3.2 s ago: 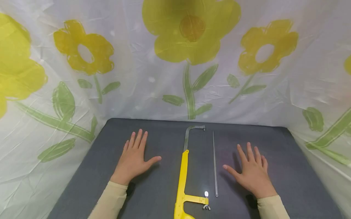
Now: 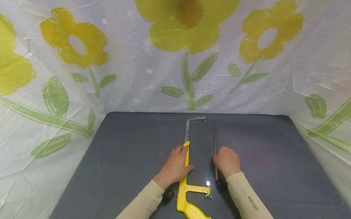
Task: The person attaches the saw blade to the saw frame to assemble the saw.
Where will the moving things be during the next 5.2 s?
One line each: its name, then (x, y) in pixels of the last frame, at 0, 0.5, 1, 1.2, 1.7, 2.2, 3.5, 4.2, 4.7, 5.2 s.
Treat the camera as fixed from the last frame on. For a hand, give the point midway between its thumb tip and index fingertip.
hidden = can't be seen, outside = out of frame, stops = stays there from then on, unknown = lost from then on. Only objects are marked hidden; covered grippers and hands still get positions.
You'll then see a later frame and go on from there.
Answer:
thin metal saw blade: (216, 151) (215, 151) (212, 151) (213, 152) (213, 153) (209, 152) stops
right hand: (214, 157) (214, 158) (213, 157) (211, 156) (211, 155) (206, 154) (205, 153) (205, 154) (204, 155) (205, 159)

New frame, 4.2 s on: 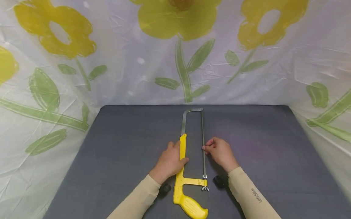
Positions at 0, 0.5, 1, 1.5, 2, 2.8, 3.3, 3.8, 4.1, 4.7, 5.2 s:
right hand: (202, 147) (201, 149) (202, 152) (203, 182) (200, 187) (201, 191) stops

